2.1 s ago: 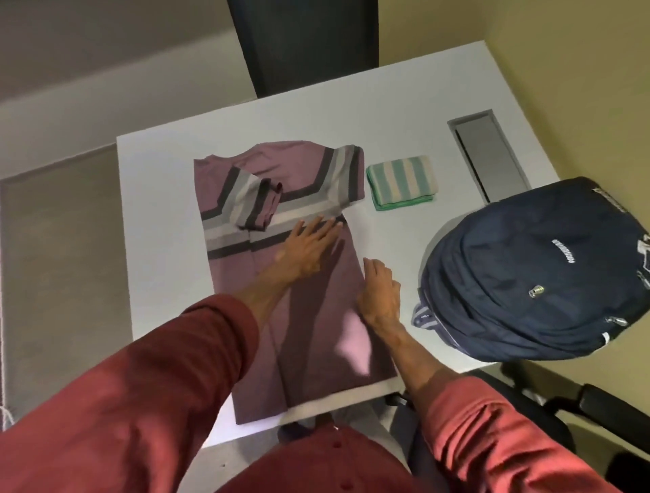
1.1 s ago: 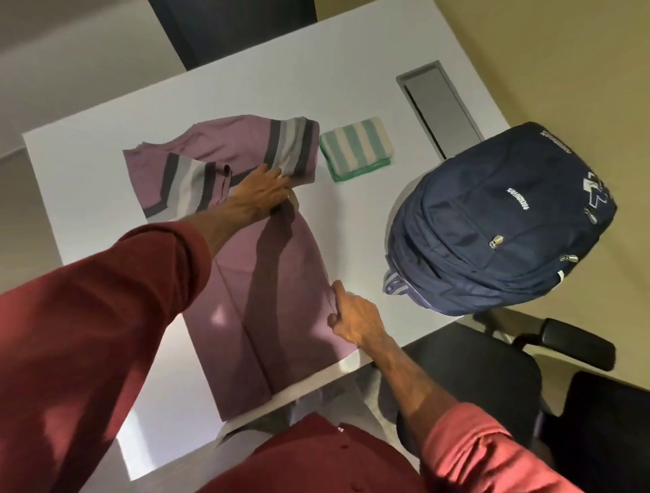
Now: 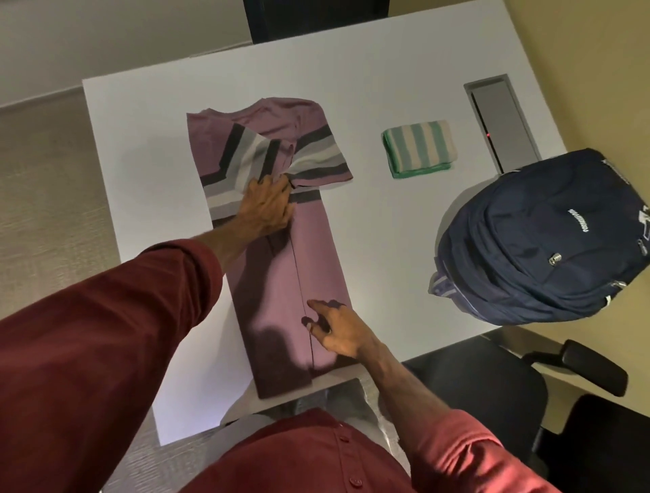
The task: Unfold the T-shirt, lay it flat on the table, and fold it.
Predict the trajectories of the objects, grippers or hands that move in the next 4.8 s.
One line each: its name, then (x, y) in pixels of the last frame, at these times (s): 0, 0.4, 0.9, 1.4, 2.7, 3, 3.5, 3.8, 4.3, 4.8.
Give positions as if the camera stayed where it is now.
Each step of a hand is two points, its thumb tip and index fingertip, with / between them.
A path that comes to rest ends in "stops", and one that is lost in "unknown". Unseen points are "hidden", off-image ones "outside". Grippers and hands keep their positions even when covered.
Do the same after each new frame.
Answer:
purple striped T-shirt: (274, 242) (277, 242) (277, 233) (276, 232) (268, 227) (269, 227) (269, 231) (270, 235) (269, 240) (269, 244)
left hand: (290, 201)/(282, 186) (293, 215)/(284, 188) (291, 198)/(296, 162) (294, 162)/(291, 158) (266, 159)/(262, 134) (266, 159)/(261, 131) (274, 186)/(273, 161) (269, 185)/(273, 161) (301, 252)/(299, 221) (299, 270)/(298, 237)
right hand: (307, 321)/(310, 296) (310, 280)/(316, 288) (316, 182)/(321, 175) (332, 159)/(343, 162) (283, 199)/(291, 175) (287, 218)/(305, 185) (292, 264)/(301, 266) (296, 286)/(298, 279) (298, 320)/(315, 318) (310, 354)/(316, 347)

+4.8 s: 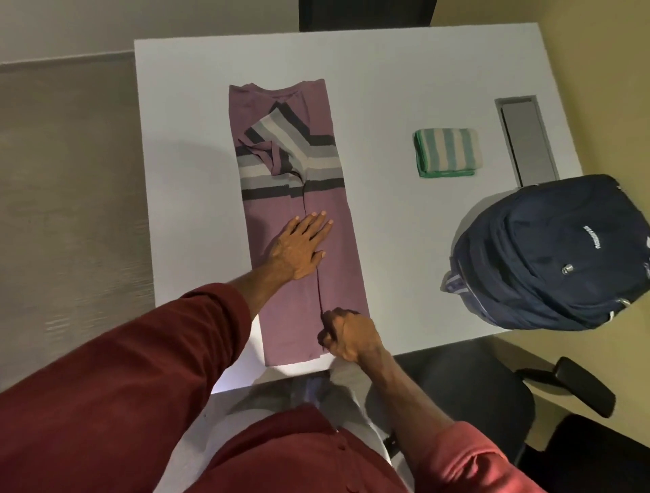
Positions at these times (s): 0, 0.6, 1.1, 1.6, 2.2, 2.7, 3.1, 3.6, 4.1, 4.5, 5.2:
purple striped T-shirt: (299, 219) (295, 205) (291, 199) (290, 194) (294, 188) (293, 186) (294, 186) (294, 189) (297, 213) (300, 220) (294, 215)
left hand: (325, 247)/(328, 216) (328, 324)/(326, 292) (314, 362)/(305, 327) (313, 364)/(307, 331) (293, 360)/(307, 331) (320, 361)/(312, 335) (292, 352)/(299, 326) (285, 363)/(300, 330) (297, 413)/(308, 377) (291, 432)/(302, 403) (258, 279)/(266, 258)
right hand: (324, 330)/(330, 325) (342, 349)/(337, 312) (344, 353)/(337, 336) (340, 382)/(331, 374) (338, 356)/(333, 339) (336, 337)/(332, 324) (338, 337)/(330, 320) (360, 351)/(348, 322) (373, 399)/(357, 374) (376, 416)/(370, 394) (361, 269)/(354, 246)

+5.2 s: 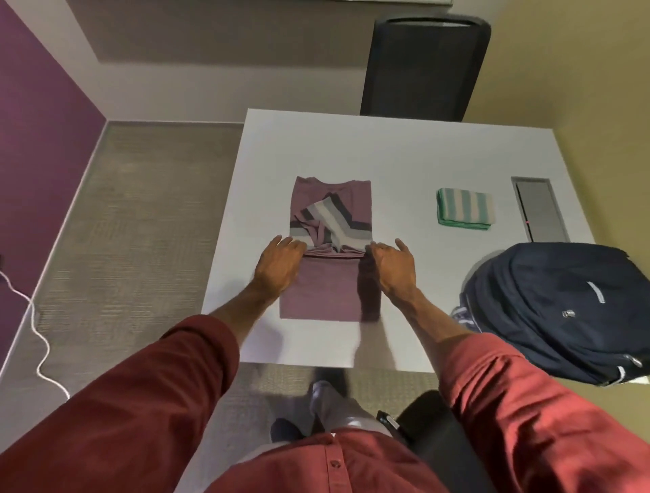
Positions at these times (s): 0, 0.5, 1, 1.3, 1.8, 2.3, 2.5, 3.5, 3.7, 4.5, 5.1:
purple striped T-shirt: (329, 250) (329, 255) (333, 268) (335, 279) (337, 287) (335, 281) (335, 281) (335, 281) (335, 281) (337, 235) (339, 226)
left hand: (294, 252)/(303, 240) (299, 201)/(305, 195) (297, 182)/(304, 175) (301, 180)/(308, 171) (329, 203)/(328, 188) (331, 216)/(327, 198) (324, 237)/(321, 218) (314, 282)/(307, 258) (315, 293)/(307, 268) (322, 305)/(326, 285) (321, 307)/(322, 290)
right hand: (373, 265)/(370, 247) (377, 210)/(371, 205) (369, 184)/(368, 184) (367, 182)/(364, 175) (341, 200)/(348, 184) (337, 217)/(343, 198) (342, 237)/(348, 219) (347, 284)/(357, 263) (349, 286)/(357, 264) (343, 309)/(336, 281) (352, 290)/(340, 275)

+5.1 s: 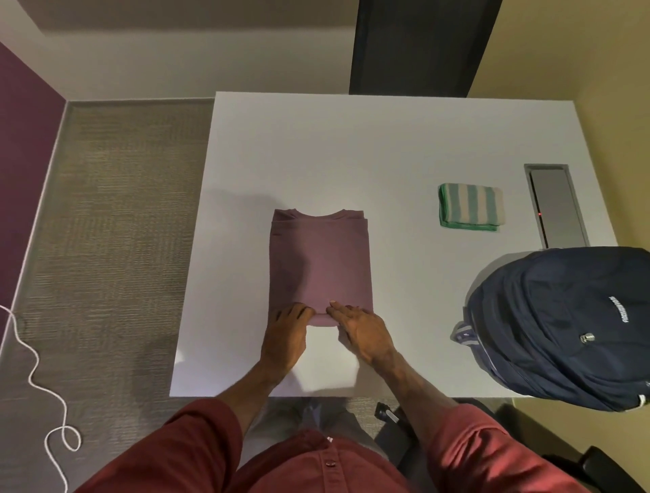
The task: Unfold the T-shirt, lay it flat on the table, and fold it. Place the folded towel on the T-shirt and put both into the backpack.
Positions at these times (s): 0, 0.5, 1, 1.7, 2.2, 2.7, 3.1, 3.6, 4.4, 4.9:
purple striped T-shirt: (321, 267) (318, 260) (316, 240) (320, 236) (315, 241) (317, 237) (322, 224) stops
left hand: (309, 339)/(309, 319) (276, 300)/(284, 287) (281, 224)/(273, 220) (284, 205)/(277, 212) (269, 225)/(261, 221) (313, 235)/(306, 213) (311, 241)/(298, 217) (314, 227)/(307, 200) (314, 222)/(306, 196) (361, 218)/(360, 190)
right hand: (342, 320)/(329, 301) (352, 295)/(346, 279) (368, 225)/(359, 214) (360, 205)/(354, 200) (355, 201)/(352, 200) (329, 221)/(330, 206) (319, 234)/(324, 210) (328, 216)/(338, 194) (327, 209)/(336, 189) (385, 210)/(391, 188)

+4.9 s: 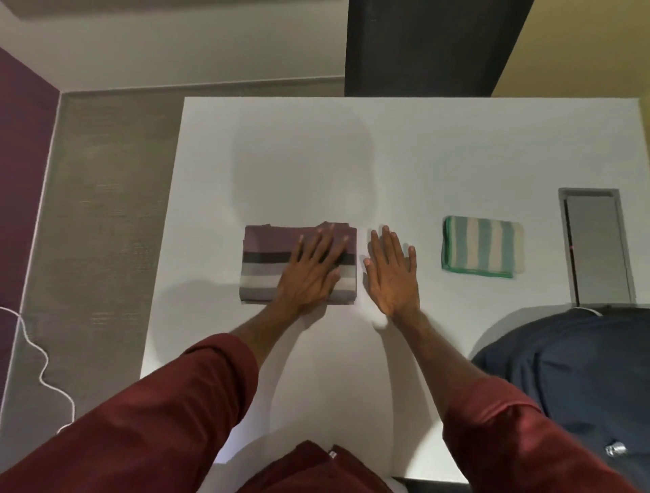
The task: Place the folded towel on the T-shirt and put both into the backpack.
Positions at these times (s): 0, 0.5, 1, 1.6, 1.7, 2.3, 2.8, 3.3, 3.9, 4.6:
green and white striped towel: (482, 246) (482, 246) (477, 250) (435, 273) (426, 272) (312, 257) (286, 261) stops
left hand: (341, 268)/(341, 234) (450, 250)/(454, 222) (469, 243)/(460, 216) (420, 271)/(427, 245) (413, 270)/(418, 245) (296, 252)/(300, 230) (274, 259)/(272, 223) (282, 273)/(279, 240) (283, 274)/(279, 241) (318, 307)/(314, 262)
right hand: (370, 259)/(380, 230) (489, 254)/(504, 233) (499, 259)/(515, 234) (456, 292)/(464, 257) (446, 291)/(459, 254) (318, 271)/(337, 238) (293, 284)/(312, 253) (288, 266)/(302, 237) (288, 270)/(300, 239) (350, 319)/(372, 284)

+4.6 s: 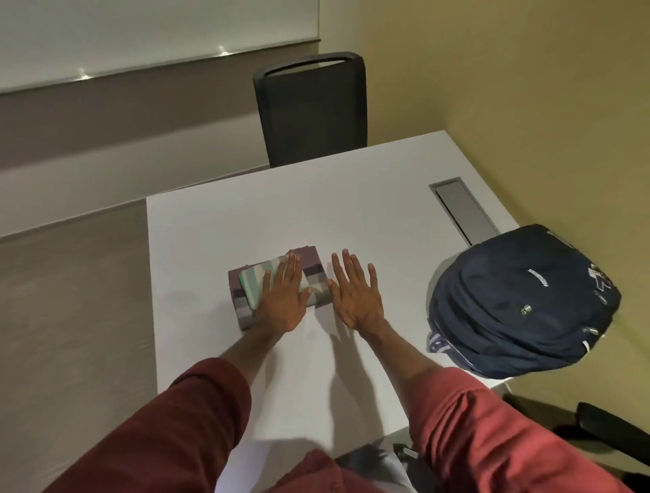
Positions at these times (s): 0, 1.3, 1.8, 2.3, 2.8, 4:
navy blue backpack: (521, 301) (489, 297) (489, 297) (477, 307) (439, 321) (401, 293)
left hand: (311, 285)/(297, 256) (540, 329)/(536, 297) (523, 334)/(541, 318) (492, 341)/(500, 323) (437, 384)/(447, 355) (422, 346)/(420, 322)
right hand: (335, 279)/(340, 252) (585, 325)/(607, 314) (568, 328)/(605, 335) (529, 336)/(572, 356) (482, 365)/(525, 364) (454, 329)/(487, 309)

